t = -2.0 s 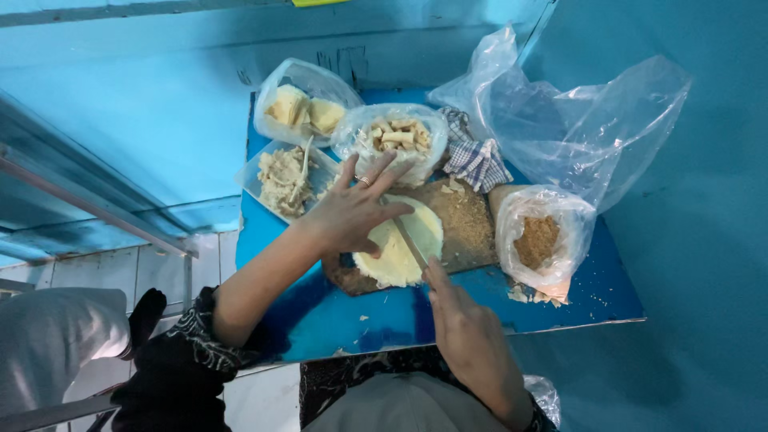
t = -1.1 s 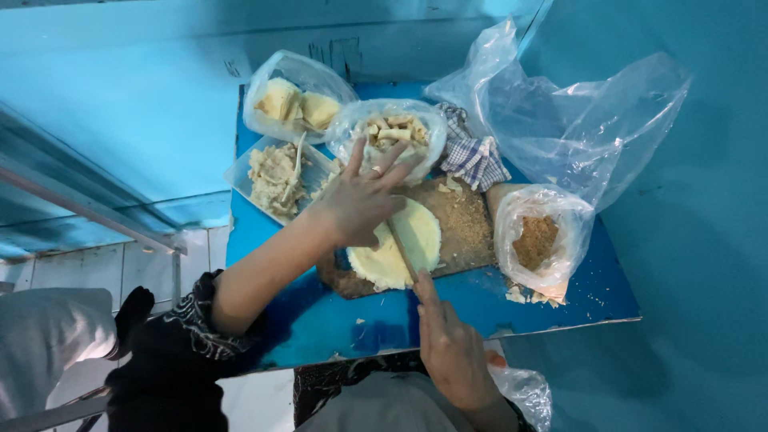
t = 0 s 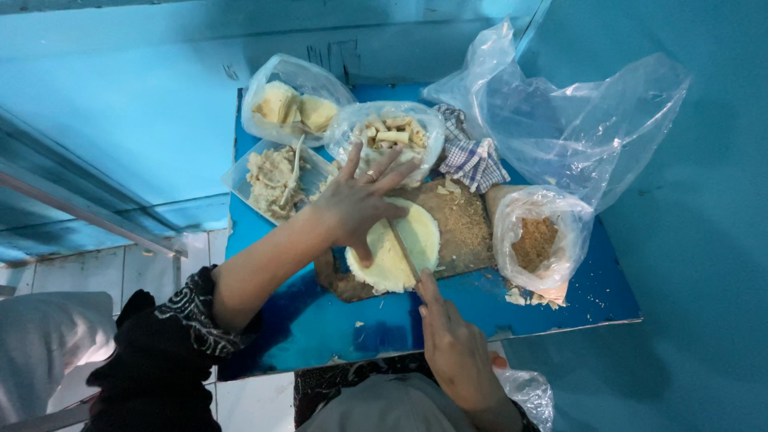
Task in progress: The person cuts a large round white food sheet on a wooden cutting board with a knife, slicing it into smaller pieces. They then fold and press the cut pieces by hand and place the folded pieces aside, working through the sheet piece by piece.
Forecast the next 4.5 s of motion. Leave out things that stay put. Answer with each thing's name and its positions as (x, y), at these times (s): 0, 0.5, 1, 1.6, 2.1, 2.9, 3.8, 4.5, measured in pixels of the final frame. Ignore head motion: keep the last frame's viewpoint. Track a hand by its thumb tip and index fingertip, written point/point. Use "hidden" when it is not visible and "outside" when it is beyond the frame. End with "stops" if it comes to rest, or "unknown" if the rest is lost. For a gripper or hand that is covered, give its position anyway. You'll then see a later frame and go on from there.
knife with wooden handle: (412, 266) (412, 264) (411, 264) (409, 261) (413, 263) (432, 291) (417, 257) (458, 276)
left hand: (358, 266)/(404, 214) (359, 261)/(406, 213) (359, 260)/(405, 211) (360, 253)/(407, 207) (362, 249)/(407, 202) (361, 249)/(405, 199) (361, 250)/(400, 174) (386, 294)/(385, 263)
right hand: (422, 312)/(430, 269) (425, 309)/(431, 268) (424, 307)/(430, 266) (422, 312)/(426, 270) (424, 307)/(428, 267) (456, 354)/(456, 313) (434, 307)/(434, 268) (491, 327)/(486, 283)

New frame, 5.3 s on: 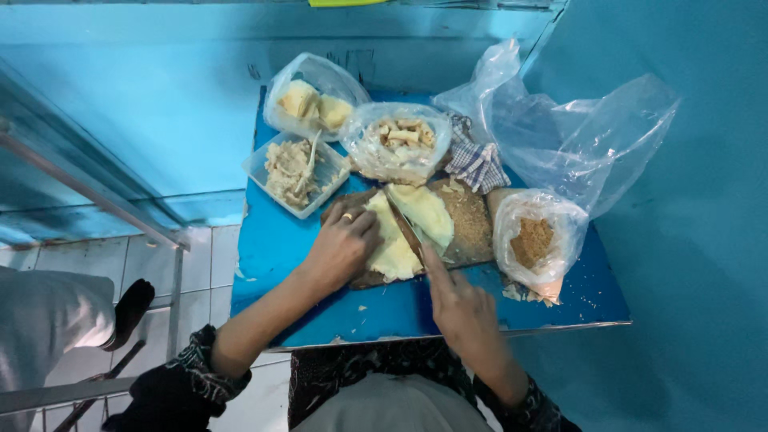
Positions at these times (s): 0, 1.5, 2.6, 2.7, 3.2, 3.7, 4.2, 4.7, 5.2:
knife with wooden handle: (415, 236) (577, 267) (575, 276) stops
pale food sheet stack: (389, 240) (372, 256) stops
pale half-round food sheet: (426, 214) (426, 214) (430, 215) (430, 215) (431, 216) (428, 218) (452, 222) (453, 242) (400, 266)
left hand: (376, 245)/(374, 238) (393, 201)/(397, 183) (396, 208)/(409, 193) (397, 208)/(409, 194) (398, 204)/(409, 196) (395, 203)/(403, 200) (430, 225)/(433, 214) (411, 274)/(424, 208) (368, 239)/(396, 229)
right hand: (432, 273)/(427, 237) (557, 302)/(576, 275) (442, 246)/(447, 232) (441, 239)/(445, 230) (452, 227)/(460, 224) (441, 254)/(444, 244) (476, 205)/(480, 193) (461, 211)/(447, 206) (414, 209)/(416, 172)

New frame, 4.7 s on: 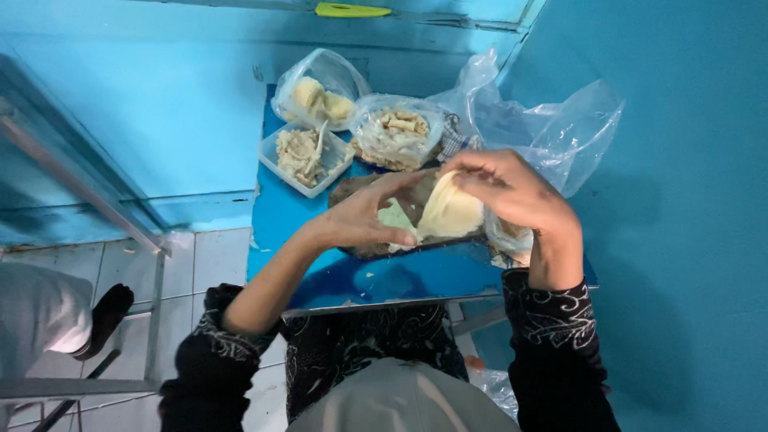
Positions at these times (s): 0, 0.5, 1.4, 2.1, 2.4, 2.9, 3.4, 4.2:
pale half-round food sheet: (449, 209) (400, 239) (444, 208) (376, 230) (387, 240) (384, 254) (363, 280) (364, 290)
left hand: (412, 240)/(421, 185) (371, 215)/(394, 208) (360, 212)/(382, 215) (373, 225)/(373, 192) (378, 242)/(370, 194) (361, 251)/(334, 210) (336, 282)/(337, 257) (335, 291)/(327, 277)
right hand: (455, 182)/(443, 179) (413, 184)/(413, 154) (437, 204)/(417, 160) (419, 270)/(429, 228) (396, 271)/(403, 218) (411, 257)/(414, 236) (388, 277)/(394, 261) (389, 282)/(391, 268)

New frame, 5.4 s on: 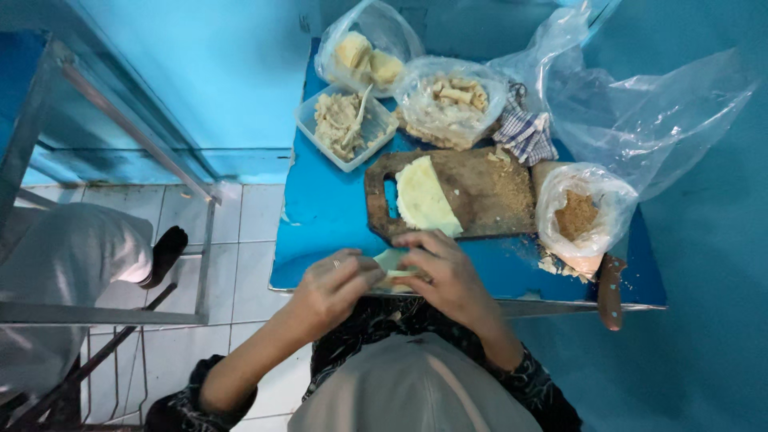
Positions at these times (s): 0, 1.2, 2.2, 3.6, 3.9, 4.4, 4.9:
pale half-round food sheet: (394, 264) (385, 271) (395, 281) (428, 203) (432, 201) (430, 202) (429, 208)
left hand: (362, 289)/(377, 272) (424, 174)/(433, 142) (378, 260)/(379, 252) (423, 185)/(430, 159) (420, 167)/(428, 156) (423, 179)/(439, 163) (420, 190)/(445, 165)
right hand: (399, 279)/(401, 263) (439, 244)/(441, 222) (419, 298)/(414, 264) (441, 237)/(449, 222) (465, 236)/(465, 218) (452, 241)/(455, 229) (445, 226)/(463, 224)

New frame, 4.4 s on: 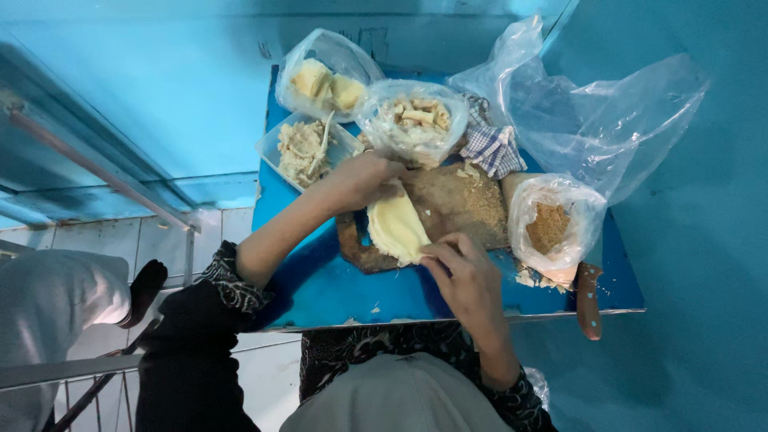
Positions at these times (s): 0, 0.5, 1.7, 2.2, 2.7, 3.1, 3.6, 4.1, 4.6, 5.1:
knife with wooden handle: (590, 262) (590, 262) (590, 262) (590, 262) (593, 273) (627, 263) (431, 240) (427, 243) (425, 253) (430, 254)
pale food sheet stack: (392, 227) (396, 231) (411, 226) (419, 226) (426, 219) (420, 224) (410, 225) stops
left hand: (394, 197)/(408, 179) (393, 207)/(416, 180) (392, 231)/(387, 205) (386, 239)/(393, 214) (400, 252)/(418, 228) (391, 241)/(394, 229) (377, 240)/(366, 232) (359, 234)/(348, 226) (377, 217)/(404, 185) (381, 245)/(423, 222)
right hand: (424, 261)/(427, 248) (417, 245)/(435, 241) (431, 200)/(431, 174) (595, 270)/(626, 255) (598, 299)/(613, 278) (597, 319)/(634, 294) (446, 284)/(451, 250) (444, 293)/(448, 256) (440, 301)/(444, 265) (445, 302)/(448, 263)

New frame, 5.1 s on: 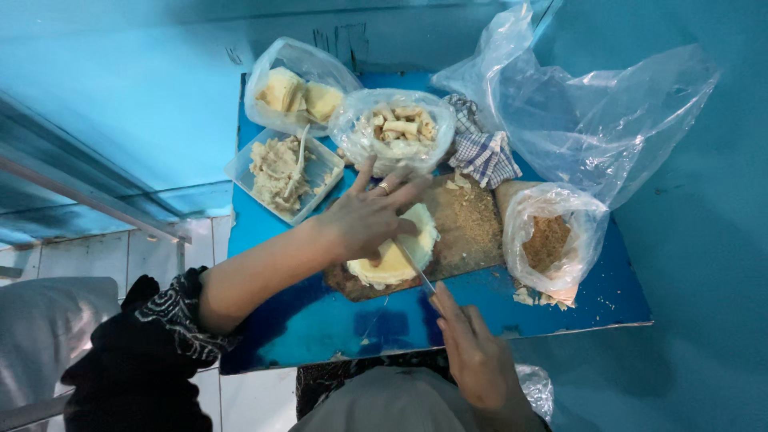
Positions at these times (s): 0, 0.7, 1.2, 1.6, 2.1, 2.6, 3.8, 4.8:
knife with wooden handle: (421, 274) (425, 274) (426, 276) (429, 278) (440, 290) (528, 333) (587, 277) hidden
pale food sheet stack: (395, 251) (395, 251) (395, 251) (395, 251) (395, 251) (395, 251) (386, 263) (285, 120)
left hand: (369, 263)/(413, 236) (374, 267)/(413, 237) (375, 265)/(418, 233) (376, 261)/(415, 229) (374, 257)/(414, 226) (370, 248)/(415, 205) (378, 250)/(388, 212) (305, 84)/(319, 50)
right hand: (440, 324)/(441, 284) (448, 324)/(446, 281) (445, 324)/(442, 284) (446, 322)/(444, 285) (460, 343)/(459, 303) (587, 404)/(586, 368) (567, 307)/(620, 261) (411, 231)/(385, 209)

